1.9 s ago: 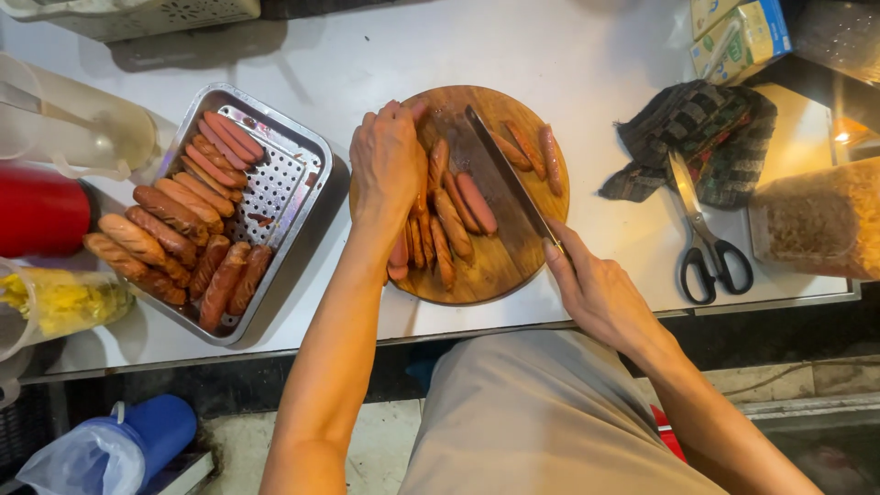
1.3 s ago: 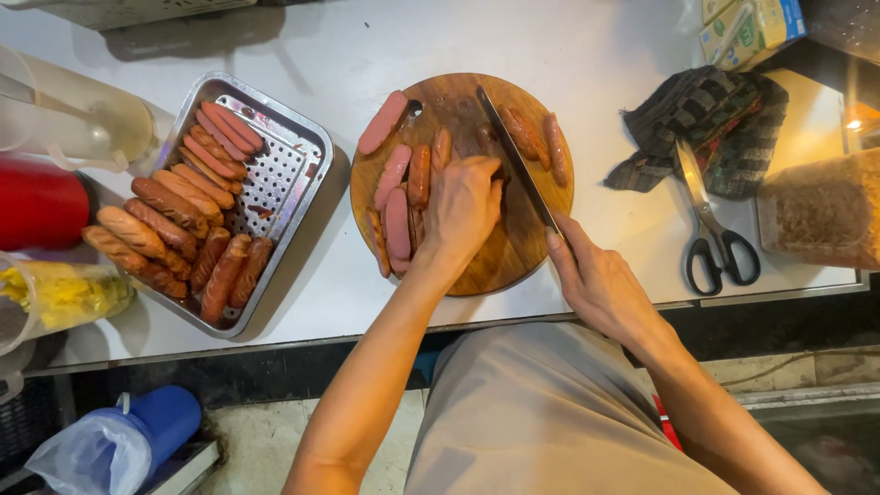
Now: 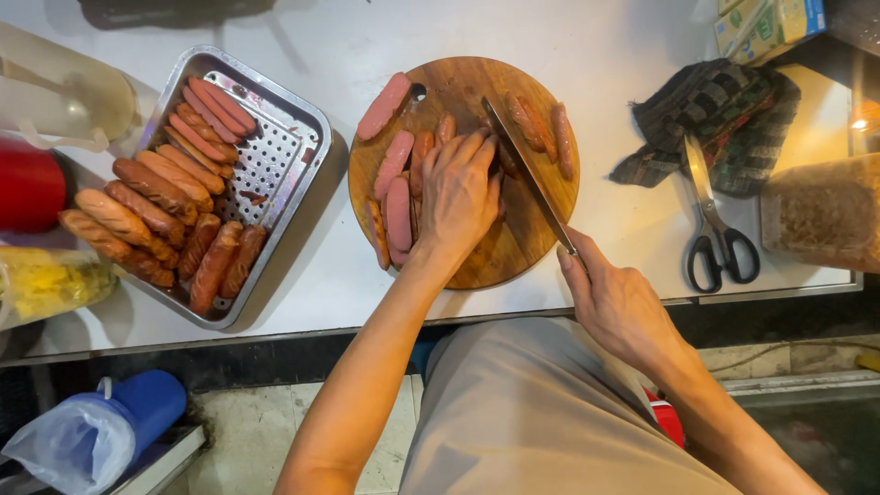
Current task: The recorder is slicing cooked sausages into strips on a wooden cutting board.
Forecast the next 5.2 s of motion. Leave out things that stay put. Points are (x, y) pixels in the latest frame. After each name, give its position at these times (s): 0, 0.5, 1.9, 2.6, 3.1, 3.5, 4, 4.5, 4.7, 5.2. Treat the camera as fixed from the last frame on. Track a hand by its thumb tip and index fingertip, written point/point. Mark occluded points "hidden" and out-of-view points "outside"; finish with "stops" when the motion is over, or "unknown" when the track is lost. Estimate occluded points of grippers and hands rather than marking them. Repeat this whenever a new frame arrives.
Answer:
cleaver with wooden handle: (546, 206) (521, 162) (542, 192) (529, 181) (526, 184) (525, 179) (525, 176) (548, 172) (528, 180) (530, 175)
pink sausage half: (384, 106) (384, 106) (500, 147) (497, 144) hidden hidden hidden hidden hidden hidden
browned sausage piece: hidden hidden hidden hidden hidden hidden (469, 107) (498, 134) (489, 128) (466, 116)
left hand: (499, 177)/(498, 136) (508, 181)/(493, 137) (500, 148)/(483, 131) (503, 183)/(497, 150) (505, 184)/(499, 146) (508, 188)/(501, 152) (494, 156)/(477, 118) (497, 167)/(491, 155) (456, 129)/(434, 111) (452, 68)/(439, 79)
right hand: (564, 257)/(556, 234) (539, 216)/(533, 196) (564, 242)/(552, 225) (551, 233)/(543, 213) (544, 242)/(541, 220) (542, 237)/(537, 215) (547, 228)/(540, 210) (564, 228)/(558, 207) (551, 234)/(544, 213) (552, 233)/(547, 214)

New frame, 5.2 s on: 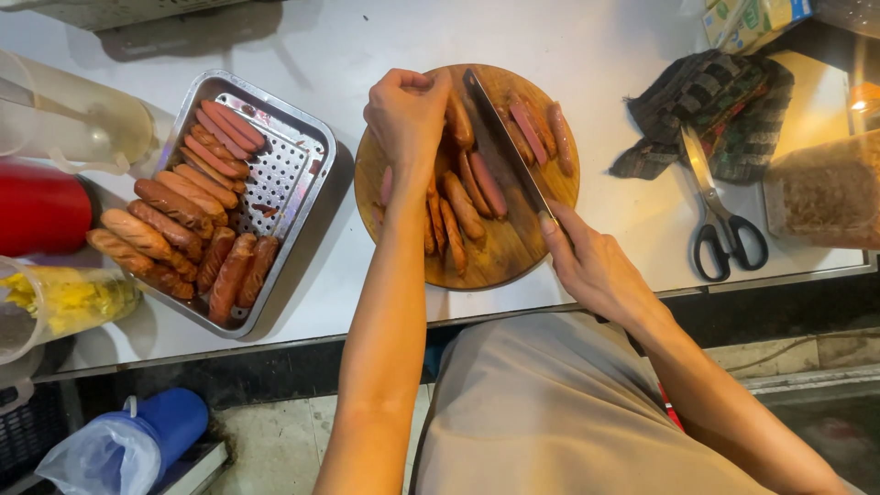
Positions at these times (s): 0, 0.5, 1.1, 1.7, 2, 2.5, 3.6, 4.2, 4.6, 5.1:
cleaver with wooden handle: (524, 173) (497, 159) (494, 154) (490, 148) (495, 162) (591, 160) (604, 196) (602, 199) (594, 204) (559, 195)
bunch of sausage strips: (536, 132) (536, 132) (536, 132) (536, 132) (536, 132) (536, 132) (536, 132) (536, 132) (515, 135) (513, 107)
browned sausage piece: (459, 121) (458, 121) (467, 130) (470, 133) (440, 116) (439, 89) (444, 97) hidden hidden hidden
left hand: (442, 76)/(432, 88) (459, 154)/(450, 125) (471, 153)/(460, 118) (476, 156)/(460, 120) (464, 118)/(432, 93) (513, 149)/(463, 62) (456, 109)/(444, 85) (517, 191)/(504, 204) (513, 135)/(485, 146) (538, 111)/(467, 80)
right hand: (549, 227)/(544, 210) (522, 210)/(516, 189) (517, 206)/(513, 189) (510, 198)/(506, 180) (523, 218)/(525, 191) (611, 207)/(597, 203) (623, 242)/(616, 225) (627, 249)/(613, 234) (621, 231)/(596, 229) (588, 210)/(558, 203)

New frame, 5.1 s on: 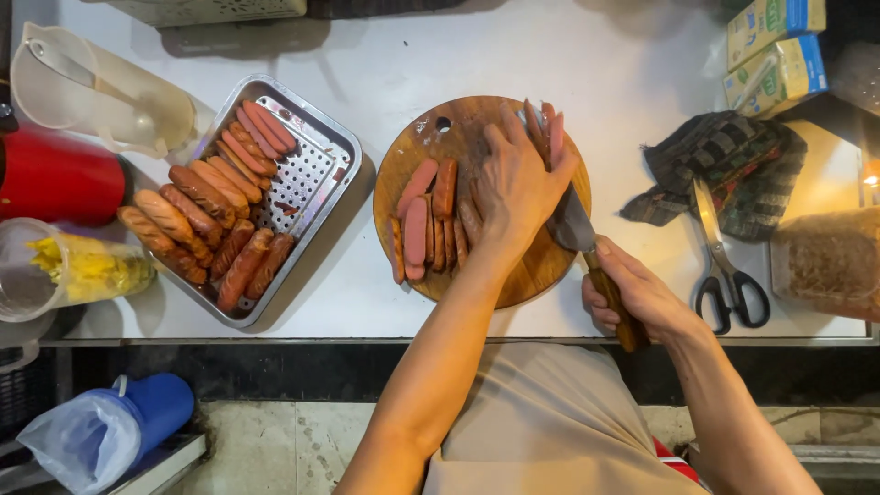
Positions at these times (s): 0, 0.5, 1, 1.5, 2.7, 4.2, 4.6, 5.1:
cleaver with wooden handle: (577, 227) (560, 219) (353, 176) (350, 162) (362, 159) (566, 185) (585, 208) (568, 188)
bunch of sausage strips: (543, 138) (523, 128) (262, 114) (266, 130) (249, 115) (269, 116) stops
browned sausage half: hidden hidden hidden hidden hidden (507, 205) (552, 201) (542, 159)
left hand: (567, 144)/(502, 107) (547, 152)/(489, 108) (318, 115)/(256, 103) (272, 112)/(237, 124) (276, 135)/(261, 126) (506, 223)/(503, 223) (543, 199)/(541, 177) (541, 184)/(538, 160)
right hand: (604, 245)/(574, 235) (585, 238)/(555, 231) (372, 181)/(379, 199) (381, 169)/(399, 196) (382, 177)/(382, 170) (586, 222)/(570, 211) (603, 249)/(591, 235) (586, 231)/(575, 211)

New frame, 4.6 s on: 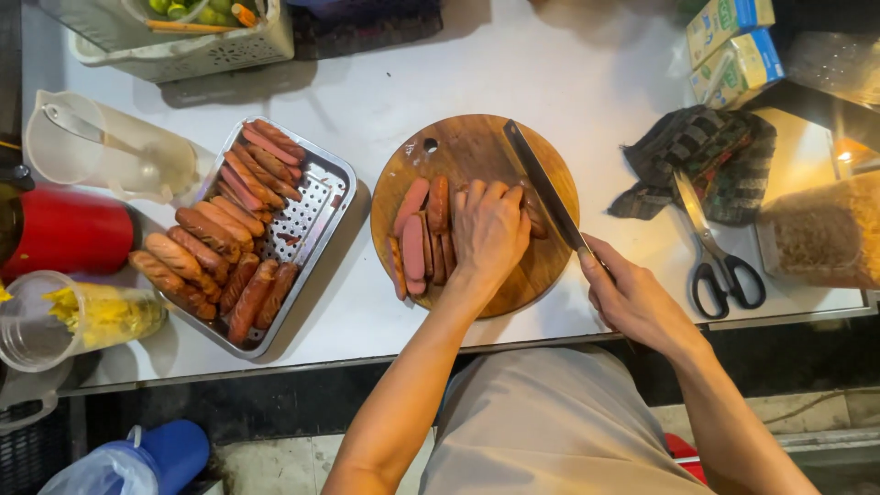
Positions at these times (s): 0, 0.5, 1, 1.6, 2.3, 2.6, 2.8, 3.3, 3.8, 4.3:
cleaver with wooden handle: (564, 220) (545, 202) (530, 193) (543, 220) (549, 196) (530, 222) (540, 220) (526, 209) (528, 221) (509, 196)
browned sausage half: (532, 216) (518, 177) (511, 183) (510, 186) (544, 167) stops
browned sausage half: hidden hidden hidden hidden (491, 211) (484, 209) (503, 192) (504, 180) stops
left hand: (523, 215)/(520, 194) (520, 201)/(515, 179) (515, 201)/(509, 167) (513, 207)/(507, 172) (506, 216)/(486, 167) (493, 227)/(463, 176) (510, 211)/(490, 164) (507, 213)/(495, 175) (509, 212)/(491, 177) (507, 219)/(489, 180)
right hand: (585, 258)/(573, 246) (567, 242)/(555, 224) (551, 236)/(546, 223) (565, 269)/(558, 257) (563, 240)/(560, 227) (551, 263)/(544, 250) (561, 259)/(554, 246) (550, 254)/(543, 241) (549, 267)/(543, 254) (526, 242)/(526, 231)

